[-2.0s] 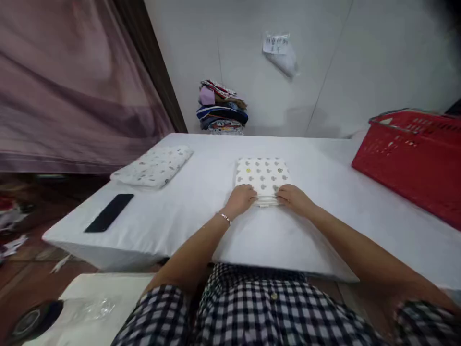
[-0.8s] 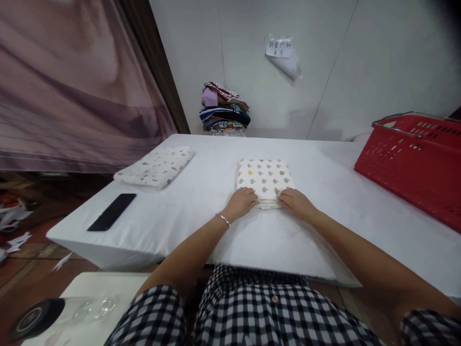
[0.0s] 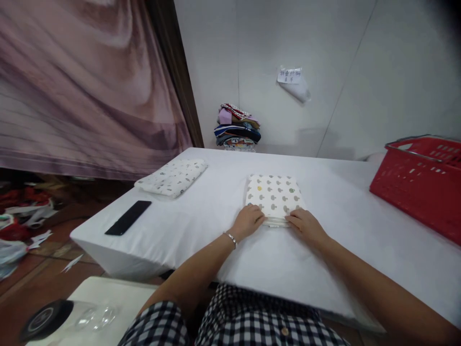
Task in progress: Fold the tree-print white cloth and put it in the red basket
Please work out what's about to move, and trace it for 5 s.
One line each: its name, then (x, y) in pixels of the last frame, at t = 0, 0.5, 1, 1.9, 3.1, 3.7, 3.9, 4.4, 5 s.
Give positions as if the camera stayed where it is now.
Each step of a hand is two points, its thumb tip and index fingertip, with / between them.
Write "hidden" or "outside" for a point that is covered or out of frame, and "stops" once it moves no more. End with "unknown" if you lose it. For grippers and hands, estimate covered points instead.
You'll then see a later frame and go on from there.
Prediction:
left hand: (266, 217)/(263, 220) (266, 207)/(262, 197) (267, 189)/(258, 182) (264, 181)/(257, 175) (264, 181)/(256, 175) (268, 187)/(260, 178) (269, 200)/(263, 189) (257, 193)/(251, 186) (256, 192)/(256, 196)
right hand: (289, 221)/(284, 221) (273, 216)/(273, 205) (277, 189)/(282, 183) (276, 182)/(280, 177) unknown

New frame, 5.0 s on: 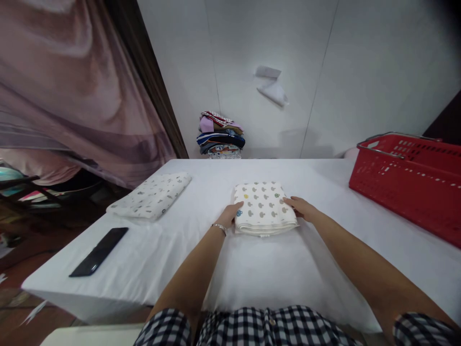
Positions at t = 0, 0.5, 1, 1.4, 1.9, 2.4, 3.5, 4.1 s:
tree-print white cloth: (263, 206) (277, 211) (277, 212) (280, 207) (275, 209) (273, 205) (289, 201) (281, 209)
left hand: (244, 203)/(244, 206) (256, 212)/(259, 214) (260, 216)/(261, 215) (272, 212)/(270, 211) (277, 213)/(272, 213) unknown
right hand: (283, 199)/(286, 199) (294, 200)/(298, 193) (290, 197)/(293, 186) (289, 192)/(283, 178) (280, 213)/(267, 203) (273, 229)/(266, 210) (297, 196)/(290, 192) (300, 211)/(292, 205)

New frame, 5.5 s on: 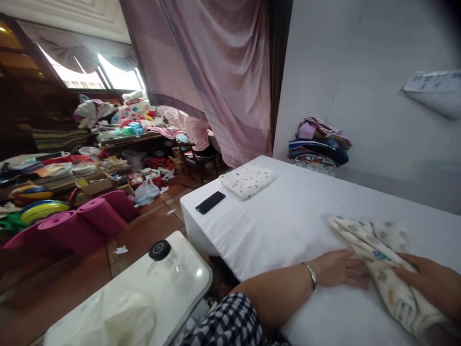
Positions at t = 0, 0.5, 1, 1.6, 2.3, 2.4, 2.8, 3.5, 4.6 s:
tree-print white cloth: hidden (368, 262) (370, 255) (361, 245) (353, 242) (353, 243) (354, 244) (356, 246) (353, 244)
left hand: (356, 253)/(369, 263) (333, 232)/(348, 245) (338, 232)/(336, 229) (335, 240)/(317, 216) (337, 247)/(336, 242) (341, 263)/(339, 258) (331, 261)/(334, 263) (339, 265)/(338, 264) (334, 262)/(331, 265)

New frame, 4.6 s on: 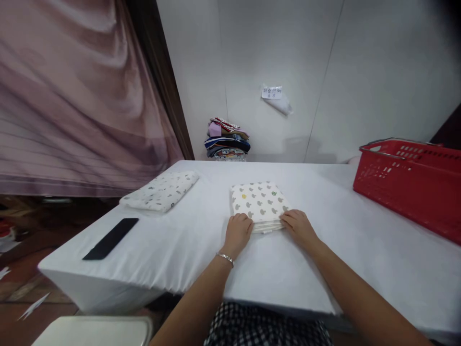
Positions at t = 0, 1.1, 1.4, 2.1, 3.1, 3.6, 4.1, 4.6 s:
left hand: (253, 223)/(253, 226) (247, 227)/(249, 227) stops
right hand: (284, 220)/(279, 220) (293, 218)/(287, 216) (295, 221)/(290, 212) (296, 217)/(289, 212) (295, 216)/(294, 211) (267, 200)/(267, 194) (270, 206)/(270, 199) (269, 207)/(269, 199)

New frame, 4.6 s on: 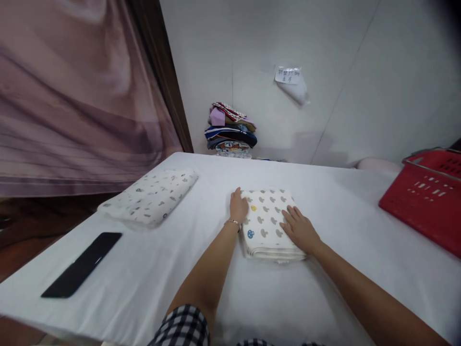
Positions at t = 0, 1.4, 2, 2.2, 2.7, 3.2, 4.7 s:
tree-print white cloth: (272, 222) (276, 223) (274, 222) (275, 222) (272, 222) (272, 219) (267, 210)
left hand: (244, 199)/(239, 188) (262, 204)/(254, 194) unknown
right hand: (282, 224)/(282, 213) (290, 193)/(289, 203) (294, 211)/(296, 216) (286, 203)/(287, 192) (278, 205)/(279, 195) (299, 218)/(300, 208) (290, 233)/(287, 220)

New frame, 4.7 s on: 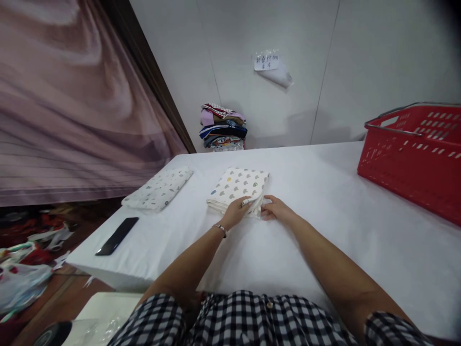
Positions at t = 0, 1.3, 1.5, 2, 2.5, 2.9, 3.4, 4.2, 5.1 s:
left hand: (251, 203)/(253, 199) (248, 200)/(247, 204) (248, 201)/(247, 204) (253, 209)/(251, 208) (227, 190)/(222, 186) (229, 189)/(223, 184) (238, 185)/(233, 179) (241, 174)/(235, 169) (245, 171)/(241, 169)
right hand: (259, 206)/(262, 197) (252, 209)/(257, 214) (251, 210)/(257, 214) (254, 211)/(258, 215) (255, 208)/(258, 212) (256, 207)/(257, 211) (260, 188)/(260, 188) (262, 183)/(263, 183) (262, 177)/(263, 175)

